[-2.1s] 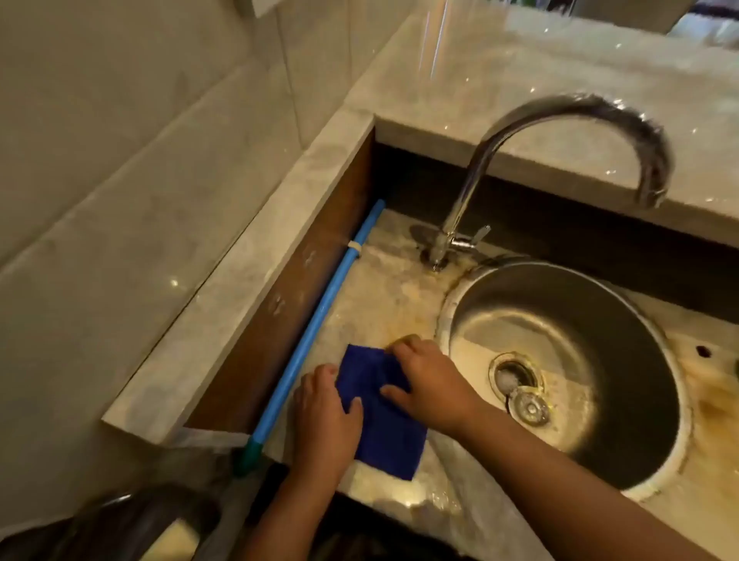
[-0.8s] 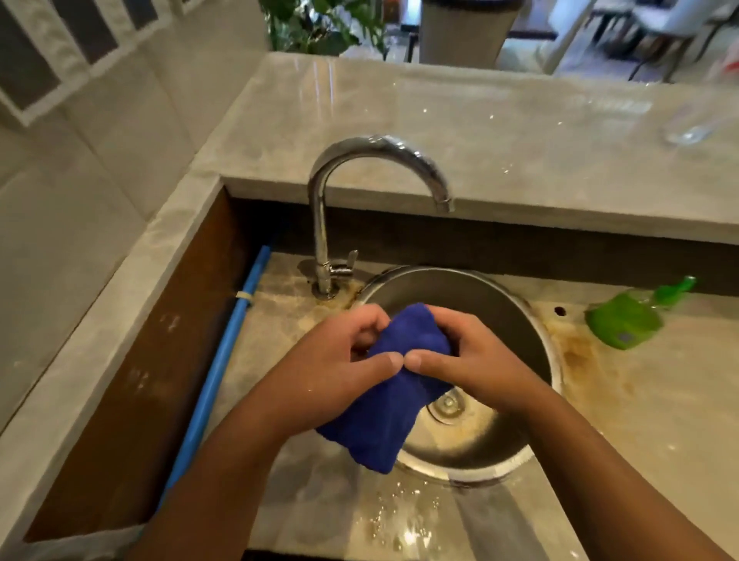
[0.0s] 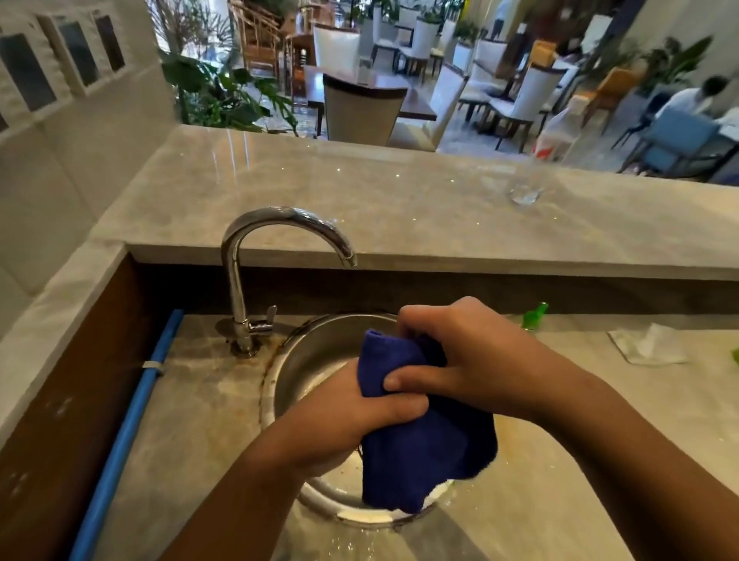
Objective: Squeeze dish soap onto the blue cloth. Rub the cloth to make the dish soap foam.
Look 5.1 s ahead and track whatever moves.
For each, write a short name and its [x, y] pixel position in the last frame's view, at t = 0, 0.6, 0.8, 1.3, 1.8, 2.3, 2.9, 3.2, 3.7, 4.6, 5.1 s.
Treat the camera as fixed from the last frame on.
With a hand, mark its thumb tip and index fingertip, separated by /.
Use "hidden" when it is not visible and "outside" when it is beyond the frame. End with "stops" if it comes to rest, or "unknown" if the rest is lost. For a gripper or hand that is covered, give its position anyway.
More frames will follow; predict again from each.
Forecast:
blue cloth: [423, 430] [519, 393] [532, 384] [528, 358] [533, 346] [534, 346] [516, 339] [511, 355] [397, 434] [378, 400] [397, 414]
left hand: [427, 403]/[438, 369] [524, 368]/[531, 348] [542, 368]/[533, 350] [529, 344]/[521, 337] [531, 332]/[523, 326] [534, 332]/[525, 324] [506, 328]/[509, 317] [512, 352]/[494, 335] [395, 419]/[413, 404] [353, 387]/[404, 385] [364, 389]/[411, 381]
right hand: [378, 379]/[391, 358] [495, 324]/[494, 341] [524, 311]/[525, 343] [521, 293]/[521, 294] [498, 287]/[504, 310] [500, 296]/[508, 309] [521, 273]/[522, 292] [505, 310]/[496, 337] [417, 376]/[413, 381] [358, 437]/[370, 455] [405, 368]/[410, 390]

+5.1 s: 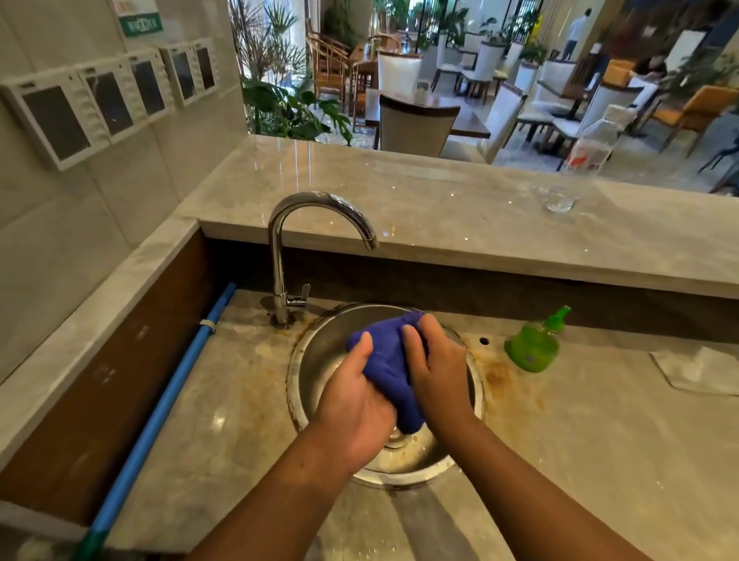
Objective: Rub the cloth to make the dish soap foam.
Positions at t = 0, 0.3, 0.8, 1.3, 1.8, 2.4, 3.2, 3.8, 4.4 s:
blue cloth: [390, 364] [381, 378] [391, 392] [377, 402] [367, 415] [366, 410] [375, 393] [383, 395] [377, 351]
left hand: [365, 339]/[407, 339] [368, 337]/[406, 341] [352, 359]/[379, 360] [374, 345]/[383, 351] [333, 356]/[339, 374] [333, 367]/[336, 375] [365, 344]/[385, 352] [372, 347]/[392, 357] [370, 320]/[385, 342]
right hand: [402, 327]/[403, 345] [386, 334]/[387, 351] [431, 324]/[420, 340] [404, 376]/[345, 406] [402, 378]/[390, 377] [400, 364]/[397, 370] [382, 338]/[373, 358] [383, 323]/[377, 347] [370, 349]/[366, 374]

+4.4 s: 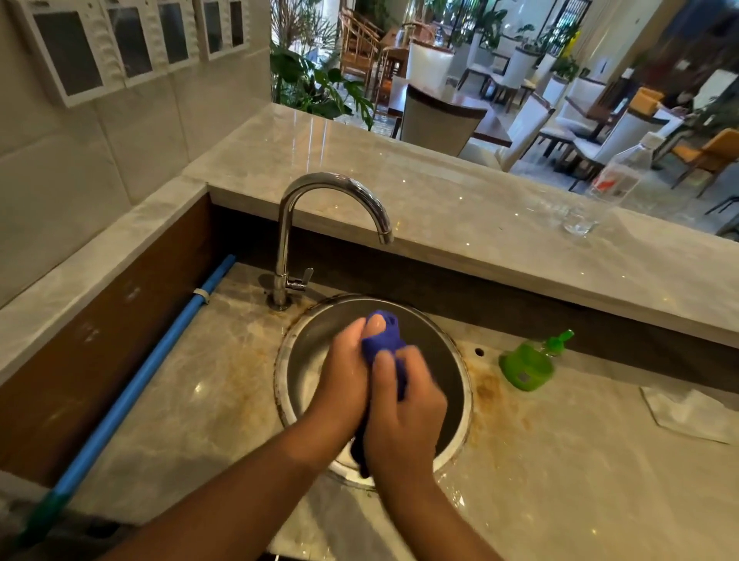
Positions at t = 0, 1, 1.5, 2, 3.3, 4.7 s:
blue cloth: [382, 353] [371, 383] [382, 396] [390, 378] [371, 409] [364, 402]
left hand: [378, 319]/[391, 344] [364, 313]/[379, 339] [375, 327]/[398, 354] [349, 341]/[362, 339] [373, 334]/[370, 333] [350, 357]/[333, 330]
right hand: [377, 351]/[368, 377] [386, 358]/[375, 387] [393, 338]/[379, 361] [447, 328]/[431, 345] [386, 383]/[329, 416] [405, 364]/[396, 374]

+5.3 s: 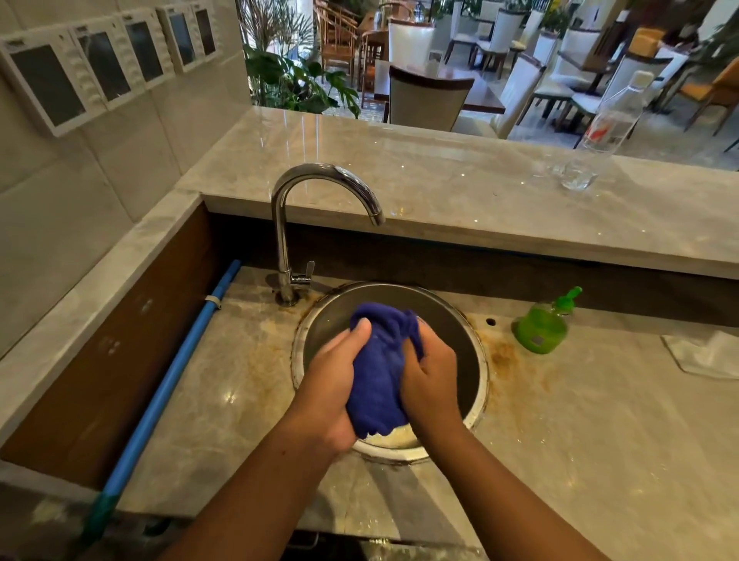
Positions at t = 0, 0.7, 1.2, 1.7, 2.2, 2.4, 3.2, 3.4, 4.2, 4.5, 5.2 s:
blue cloth: [379, 370] [391, 361] [423, 351] [445, 347] [473, 328] [482, 334] [422, 310] [388, 304] [386, 320] [389, 315] [381, 324]
left hand: [366, 328]/[384, 331] [387, 314]/[384, 324] [426, 359]/[420, 385] [454, 362]/[452, 395] [467, 317]/[471, 346] [480, 333]/[474, 366] [421, 296]/[422, 323] [386, 265]/[391, 290] [382, 290]/[391, 302] [352, 272]/[365, 278] [364, 299]/[370, 308]
right hand: [396, 324]/[387, 342] [405, 329]/[391, 345] [437, 326]/[417, 336] [460, 323]/[445, 332] [493, 301]/[481, 315] [482, 318]/[476, 329] [425, 278]/[415, 287] [400, 273]/[379, 281] [397, 279]/[383, 299] [432, 279]/[417, 291] [401, 298]/[394, 294]

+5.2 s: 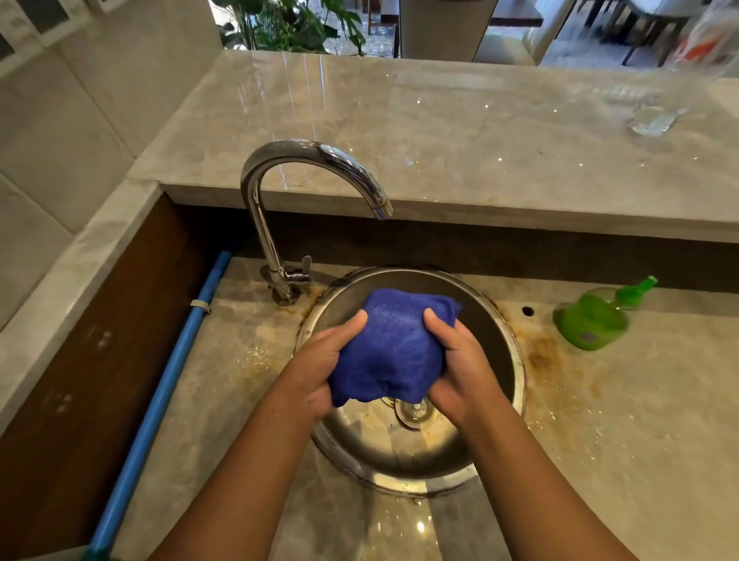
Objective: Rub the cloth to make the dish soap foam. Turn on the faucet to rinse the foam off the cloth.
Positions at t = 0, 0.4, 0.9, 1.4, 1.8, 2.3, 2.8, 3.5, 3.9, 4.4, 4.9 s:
blue cloth: [393, 347] [388, 336] [317, 349] [291, 358] [294, 364] [295, 362] [295, 366] [292, 368] [302, 352] [384, 314] [377, 320]
left hand: [370, 317]/[378, 324] [371, 323]/[379, 312] [308, 341]/[313, 321] [281, 349]/[287, 329] [284, 353]/[290, 333] [285, 351]/[291, 332] [287, 355]/[291, 336] [285, 357]/[290, 336] [296, 342]/[298, 321] [365, 284]/[374, 286] [380, 299]/[392, 309]
right hand: [417, 315]/[408, 303] [403, 304]/[401, 293] [329, 254]/[327, 255] [301, 254]/[291, 271] [299, 258]/[287, 273] [302, 257]/[291, 271] [297, 272]/[286, 274] [295, 275]/[283, 276] [336, 274]/[328, 282] [397, 293]/[394, 291] [380, 287]/[377, 298]

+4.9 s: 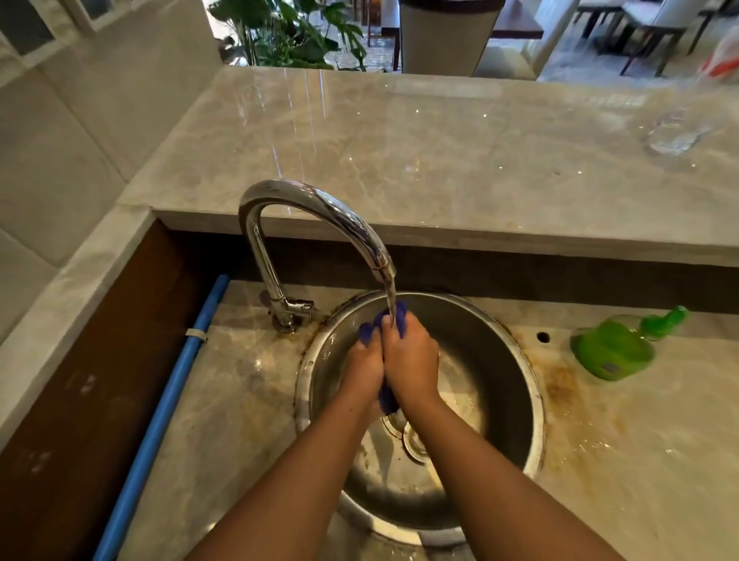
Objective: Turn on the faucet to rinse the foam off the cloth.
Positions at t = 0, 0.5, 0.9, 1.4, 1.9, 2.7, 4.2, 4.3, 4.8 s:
blue cloth: [386, 353] [394, 349] [401, 341] [394, 347] [392, 341] [387, 362] [388, 343] [394, 371] [398, 371]
left hand: [389, 330]/[402, 341] [385, 314]/[390, 324] [403, 339]/[396, 318] [403, 355]/[393, 333] [374, 312]/[375, 312] [371, 319]/[379, 320] [380, 321]/[402, 343] [392, 338]/[405, 348] [397, 334]/[405, 343]
right hand: [388, 317]/[385, 329] [399, 319]/[400, 321] [421, 308]/[420, 311] [407, 314]/[410, 317] [414, 308]/[414, 298] [403, 329]/[389, 336] [379, 324]/[380, 329] [402, 323]/[400, 329] [404, 325]/[400, 329]

